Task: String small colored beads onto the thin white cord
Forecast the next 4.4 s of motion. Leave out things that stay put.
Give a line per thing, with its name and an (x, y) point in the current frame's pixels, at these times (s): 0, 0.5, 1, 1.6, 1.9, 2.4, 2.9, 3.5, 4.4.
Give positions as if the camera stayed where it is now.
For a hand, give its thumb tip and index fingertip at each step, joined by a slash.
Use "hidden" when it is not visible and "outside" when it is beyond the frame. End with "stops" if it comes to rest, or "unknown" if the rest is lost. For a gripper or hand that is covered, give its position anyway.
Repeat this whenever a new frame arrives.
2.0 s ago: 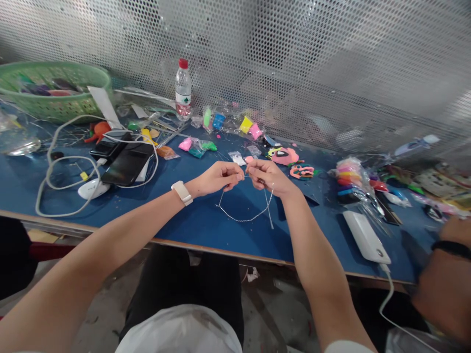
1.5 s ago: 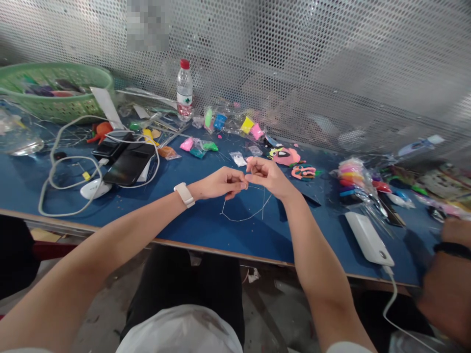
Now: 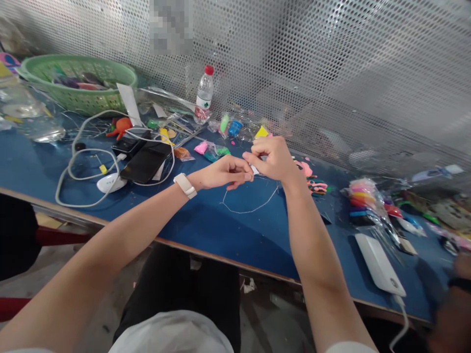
thin white cord: (250, 212) (247, 212) (246, 206) (239, 195) (240, 195) (241, 194) (242, 187) (242, 181) (242, 173)
left hand: (256, 179)/(250, 181) (249, 170)/(244, 172) (252, 173)/(244, 174) (243, 159)/(238, 164) (241, 154)/(238, 158) (244, 154)/(239, 157) (242, 151)/(236, 155) (244, 152)/(236, 155) (241, 155)/(242, 158)
right hand: (239, 157)/(261, 162) (245, 170)/(246, 156) (245, 160)/(250, 155) (248, 160)/(246, 165) (250, 169)/(241, 166) (252, 166)/(251, 172) (257, 163)/(255, 168) (256, 157)/(256, 160) (252, 149)/(251, 151)

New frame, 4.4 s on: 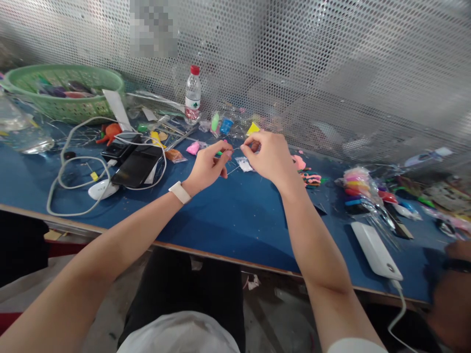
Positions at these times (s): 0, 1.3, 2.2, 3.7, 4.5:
thin white cord: (233, 171) (231, 178) (225, 180) (231, 189) (222, 193)
left hand: (231, 153)/(232, 155) (220, 142)/(215, 149) (221, 145)/(216, 151) (223, 149)/(225, 152) (212, 151)/(208, 154)
right hand: (241, 146)/(241, 148) (234, 149)/(241, 136) (237, 160)/(226, 169) (229, 154)/(235, 151) (226, 157)/(227, 161)

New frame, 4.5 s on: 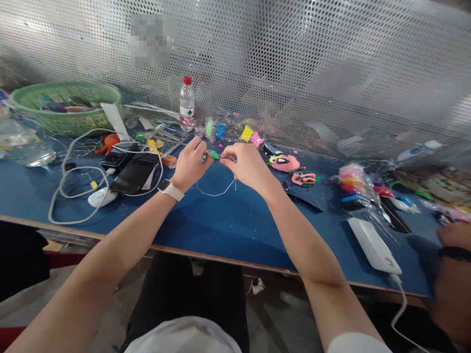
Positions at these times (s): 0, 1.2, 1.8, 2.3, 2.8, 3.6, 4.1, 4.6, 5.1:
thin white cord: (218, 195) (199, 192) (196, 185) (210, 187) (217, 187) (226, 186) (225, 189) (222, 186) (222, 180)
left hand: (206, 155)/(202, 158) (195, 149)/(191, 154) (194, 145)/(197, 141) (206, 153)/(207, 151) (207, 137)/(203, 149) (213, 140)/(214, 142) (221, 152)/(218, 146) (229, 163)/(226, 159) (222, 160)/(224, 164)
right hand: (219, 161)/(220, 165) (211, 178)/(205, 167) (207, 181)/(203, 168) (217, 156)/(212, 157) (223, 160)/(218, 160) (229, 146)/(229, 150) (230, 155)/(232, 159) (218, 154)/(218, 152) (217, 149)/(222, 151)

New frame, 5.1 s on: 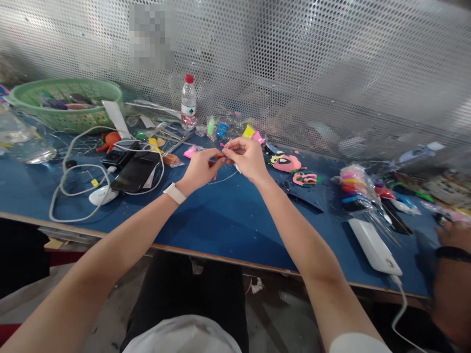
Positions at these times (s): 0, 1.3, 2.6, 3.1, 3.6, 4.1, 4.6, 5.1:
thin white cord: (224, 179) (226, 183) (234, 190) (230, 188) (229, 187) (228, 187) (223, 182) (208, 163)
left hand: (224, 159)/(226, 164) (221, 152)/(222, 156) (224, 158)/(228, 160) (223, 154)/(224, 157) (218, 152)/(220, 155) (219, 153)/(219, 157) (223, 156)/(222, 159) (228, 152)/(222, 160)
right hand: (219, 148)/(224, 150) (223, 141)/(230, 145) (227, 148)/(234, 153) (223, 146)/(229, 150) (221, 150)/(226, 156) (233, 155)/(229, 154) (234, 154)/(235, 162) (219, 169)/(228, 157)

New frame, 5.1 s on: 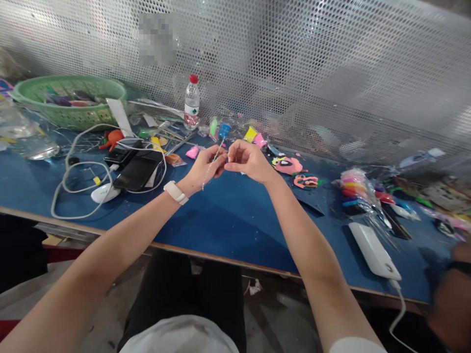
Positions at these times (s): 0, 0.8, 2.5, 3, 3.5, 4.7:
thin white cord: (211, 164) (224, 176) (220, 177) (221, 178) (233, 190) (231, 214)
right hand: (222, 170)/(231, 158) (224, 146)/(225, 151) (230, 147)/(228, 149) (229, 146)/(227, 149) (240, 150)/(236, 151) (238, 168)/(238, 169)

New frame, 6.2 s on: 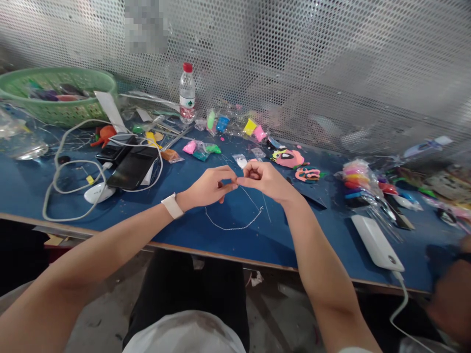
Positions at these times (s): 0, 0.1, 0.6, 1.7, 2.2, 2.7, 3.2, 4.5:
thin white cord: (236, 228) (237, 228) (235, 214) (234, 197) (232, 193) (232, 187) (223, 189) (215, 189)
left hand: (237, 186)/(236, 190) (236, 186)/(236, 190) (230, 176)/(233, 181) (234, 175)/(236, 178) (232, 173)/(235, 177) (231, 169)/(235, 171) (224, 161)/(229, 165) (214, 150)/(215, 154)
right hand: (233, 182)/(246, 180) (233, 186)/(247, 179) (240, 174)/(236, 179) (239, 168)/(245, 177) (238, 166)/(244, 173) (241, 163)/(243, 173) (238, 162)/(231, 165) (223, 178)/(224, 178)

